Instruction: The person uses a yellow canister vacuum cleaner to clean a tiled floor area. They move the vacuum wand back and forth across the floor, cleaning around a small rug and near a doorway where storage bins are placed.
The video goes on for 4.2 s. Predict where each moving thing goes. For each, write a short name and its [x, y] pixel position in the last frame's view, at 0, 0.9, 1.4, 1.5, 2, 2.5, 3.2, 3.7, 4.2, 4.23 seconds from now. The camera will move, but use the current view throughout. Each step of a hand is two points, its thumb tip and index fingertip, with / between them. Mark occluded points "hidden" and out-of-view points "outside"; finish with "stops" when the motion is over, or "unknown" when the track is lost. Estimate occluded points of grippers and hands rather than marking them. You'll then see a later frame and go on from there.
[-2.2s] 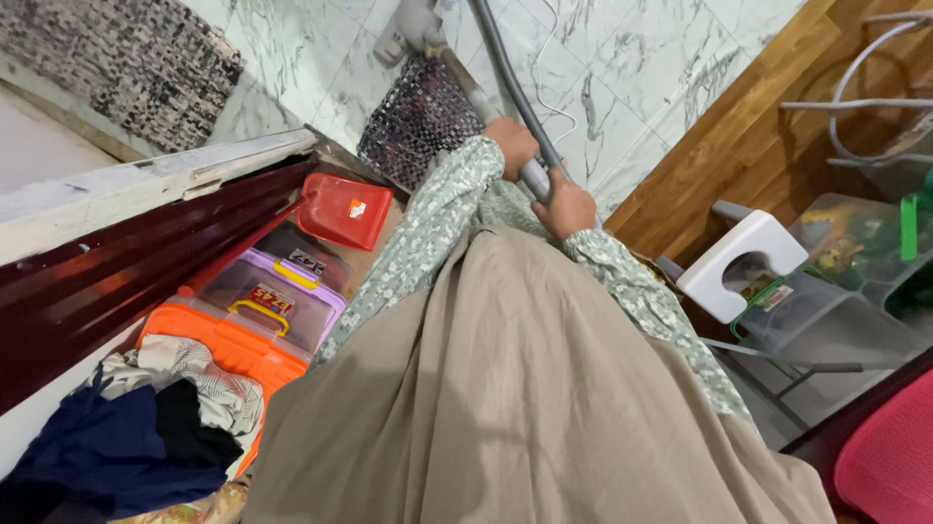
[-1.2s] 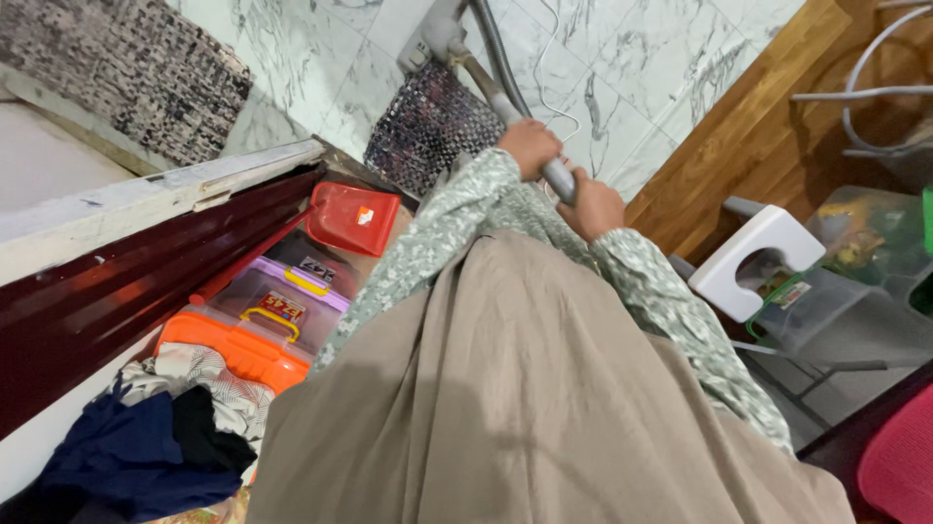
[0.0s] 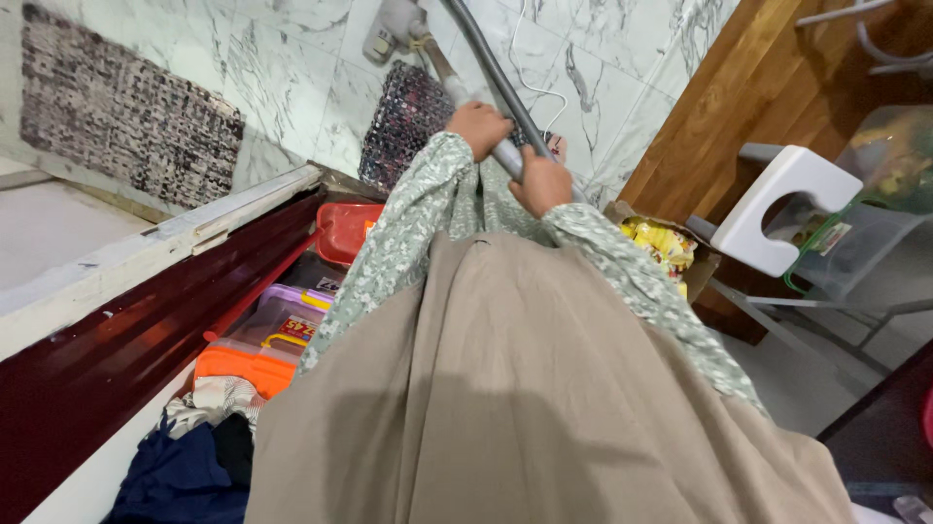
grey vacuum wand with hose: [458, 92] [449, 81] [447, 76] [442, 71] [533, 106] [573, 126] [554, 124] [586, 152] [490, 146] [493, 146]
left hand: [494, 136]/[501, 132] [494, 131]/[501, 121] [494, 121]/[497, 118] [488, 114]/[492, 110] [579, 158]/[584, 152] [616, 184]/[630, 170] [598, 181]/[607, 171] [633, 208]/[641, 197] [531, 198]/[539, 189] [536, 200]/[544, 192]
right hand: [512, 183]/[527, 157] [524, 171]/[530, 145] [520, 168]/[526, 143] [514, 164]/[522, 134] [605, 205]/[616, 177] [660, 217]/[669, 186] [640, 214]/[645, 185] [682, 239]/[685, 206] [566, 230]/[573, 201] [571, 233]/[578, 204]

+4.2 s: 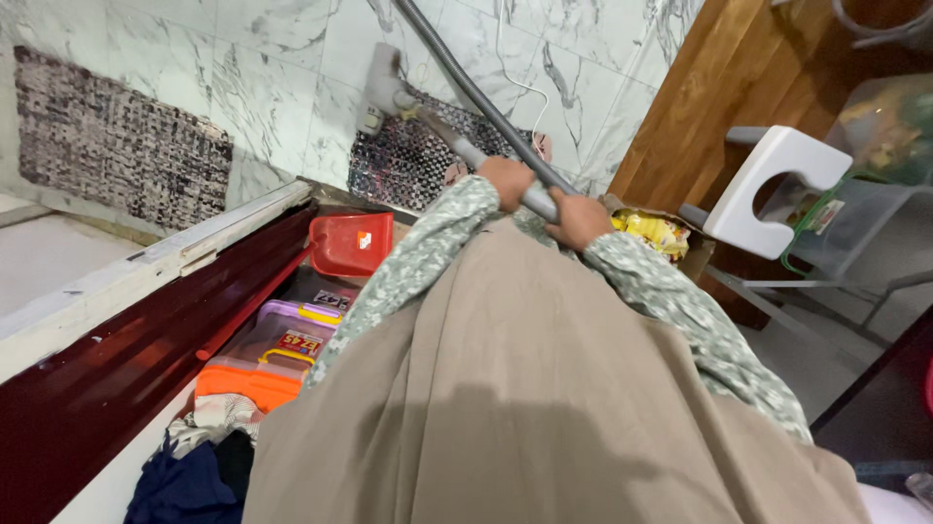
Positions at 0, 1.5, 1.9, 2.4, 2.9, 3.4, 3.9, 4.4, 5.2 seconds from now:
grey vacuum wand with hose: [466, 148] [509, 188] [491, 205] [481, 224] [448, 235] [442, 242] [457, 245] [396, 260] [368, 290]
left hand: [514, 199]/[521, 190] [553, 233]/[566, 222] [541, 243]/[547, 233] [535, 255]/[540, 244] [503, 263]/[507, 256] [507, 267]/[510, 256] [516, 258]/[515, 256] [403, 292]/[402, 279] [226, 312]/[211, 316]
right hand: [551, 229]/[555, 199] [590, 266]/[594, 240] [581, 271]/[578, 244] [578, 277]/[571, 251] [534, 287]/[533, 265] [537, 299]/[526, 270] [521, 279]/[527, 256] [468, 301]/[473, 276] [416, 339]/[423, 320]

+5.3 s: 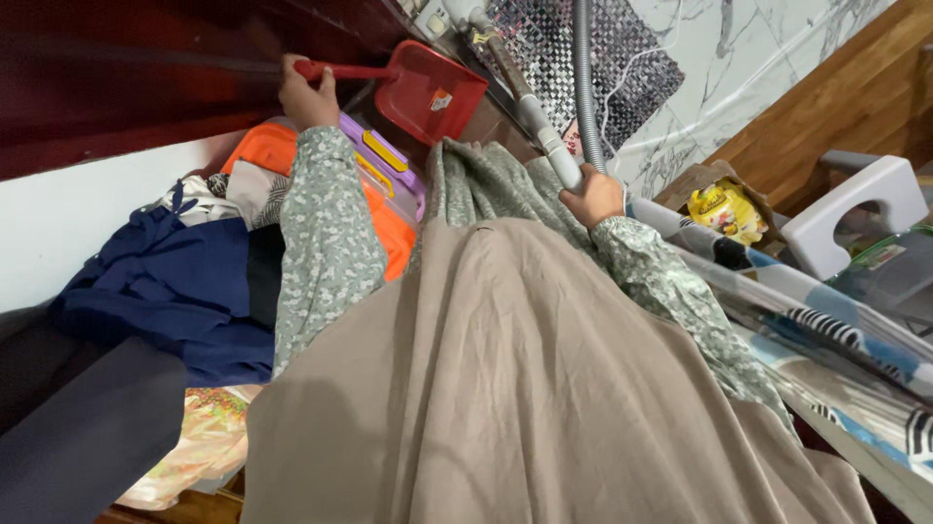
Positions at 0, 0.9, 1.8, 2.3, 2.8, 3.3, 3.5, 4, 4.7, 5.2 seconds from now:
grey vacuum wand with hose: [532, 111] [582, 134] [603, 158] [613, 109] [632, 21] outside outside outside outside [664, 2]
left hand: [326, 69]/[307, 62] [327, 71]/[299, 59] [560, 173]/[565, 161] [606, 166]/[625, 138] [634, 38]/[631, 54] [634, 2]/[630, 9] outside/[631, 2] outside outside/[670, 4] [645, 26]/[639, 32]
right hand: [563, 194]/[578, 174] [595, 222]/[617, 203] [606, 249]/[625, 233] [616, 203]/[633, 187] [657, 132]/[672, 110] [644, 68]/[625, 66] [644, 95]/[674, 90] [693, 37]/[671, 62] [837, 127]/[834, 116] [810, 240]/[814, 216]

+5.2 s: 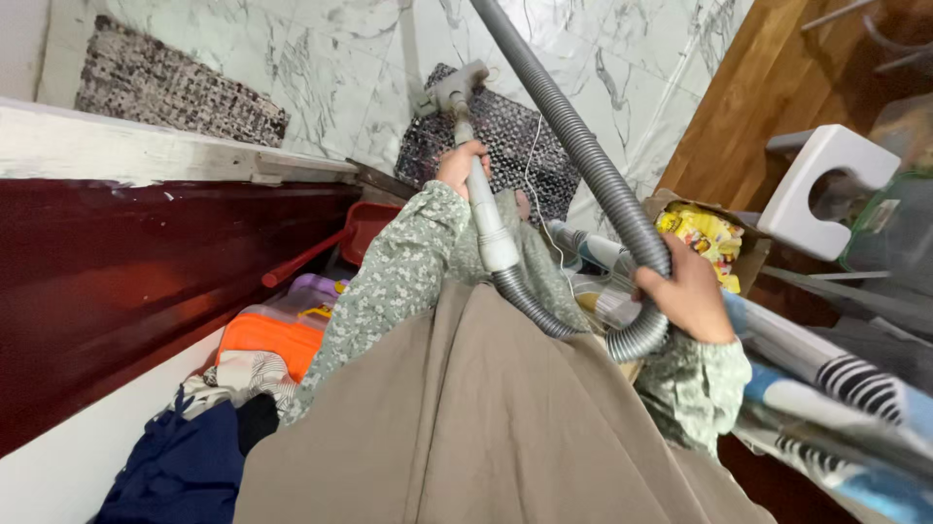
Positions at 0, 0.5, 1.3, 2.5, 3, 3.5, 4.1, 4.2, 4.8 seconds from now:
grey vacuum wand with hose: [464, 137] [445, 146] [473, 160] [490, 232] [525, 265] [525, 275] [482, 224] [483, 222] [466, 199]
left hand: [483, 143]/[482, 148] [466, 155]/[465, 159] [495, 178]/[496, 183] [501, 272]/[519, 261] [539, 306]/[552, 297] [551, 309]/[555, 306] [511, 252]/[515, 247] [511, 251]/[516, 246] [502, 221]/[502, 219]
right hand: [642, 274]/[645, 249] [589, 320]/[596, 290] [562, 201]/[568, 191] [511, 310]/[523, 287] [554, 341]/[564, 315] [563, 350]/[569, 323] [526, 289]/[530, 262] [528, 286]/[533, 258] [516, 256]/[519, 230]

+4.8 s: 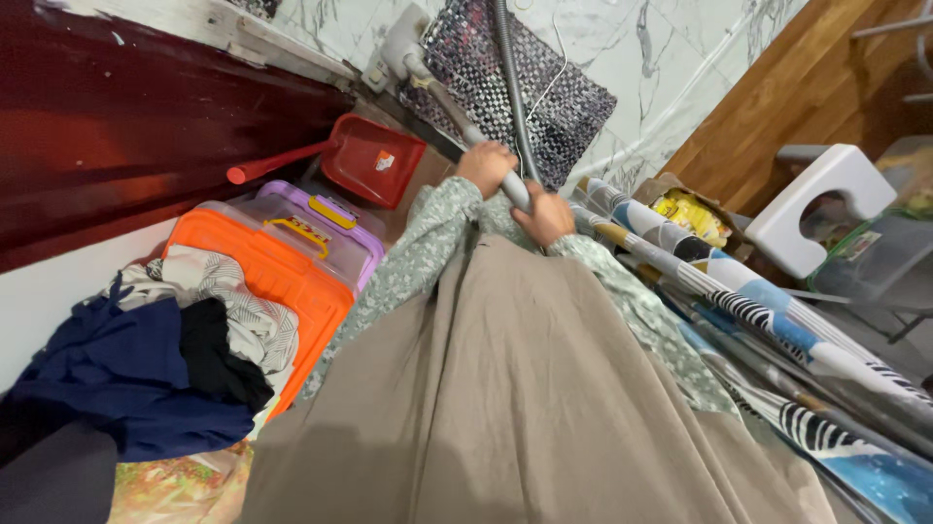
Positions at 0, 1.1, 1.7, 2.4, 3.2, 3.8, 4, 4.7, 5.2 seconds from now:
grey vacuum wand with hose: [474, 137] [450, 111] [516, 91] [581, 114] [545, 138] [517, 102] [526, 149] [542, 247] [523, 287]
left hand: [508, 169]/[508, 168] [481, 139]/[486, 137] [562, 116]/[571, 108] [626, 143]/[639, 130] [576, 178]/[592, 167] [549, 146]/[565, 128] [548, 194]/[565, 183] [554, 289]/[568, 282] [534, 326]/[550, 322]
right hand: [515, 211]/[523, 184] [497, 182]/[506, 154] [591, 153]/[592, 119] [668, 163]/[662, 133] [607, 214]/[612, 180] [575, 176]/[581, 139] [570, 234]/[581, 201] [565, 329]/[581, 301] [549, 365]/[562, 338]

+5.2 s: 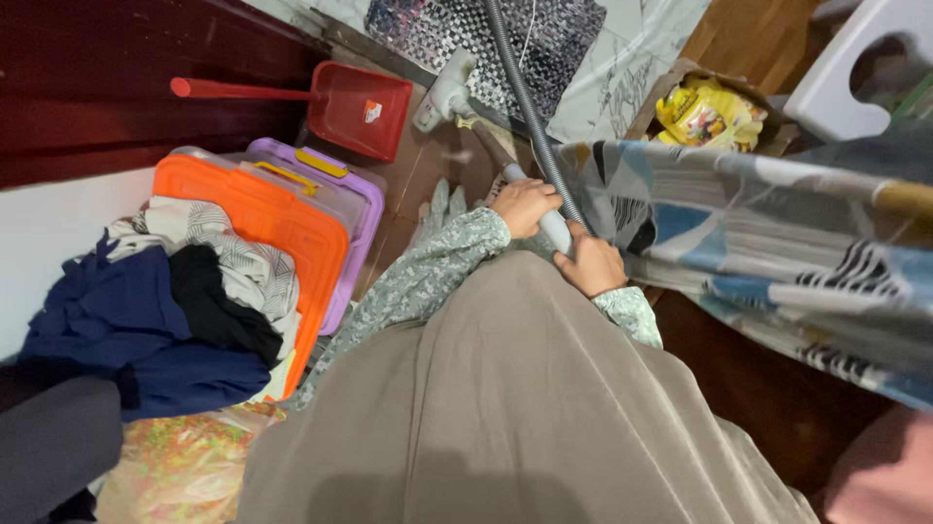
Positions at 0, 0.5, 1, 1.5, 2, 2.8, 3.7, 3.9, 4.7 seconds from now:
grey vacuum wand with hose: [515, 173] [483, 224] [467, 221] [513, 254] [487, 256] [466, 255] [475, 278] stops
left hand: [535, 219]/[552, 209] [508, 266]/[523, 258] [493, 256]/[503, 243] [539, 288]/[552, 274] [511, 286]/[520, 275] [478, 287]/[491, 282] [502, 308]/[510, 292] [505, 310]/[514, 295] [511, 303]/[512, 289]
right hand: [556, 255]/[568, 223] [524, 305]/[530, 274] [514, 289]/[520, 259] [566, 321]/[566, 290] [533, 318]/[538, 297] [486, 329]/[499, 313] [530, 338]/[525, 312] [536, 336]/[532, 311] [539, 325]/[529, 301]

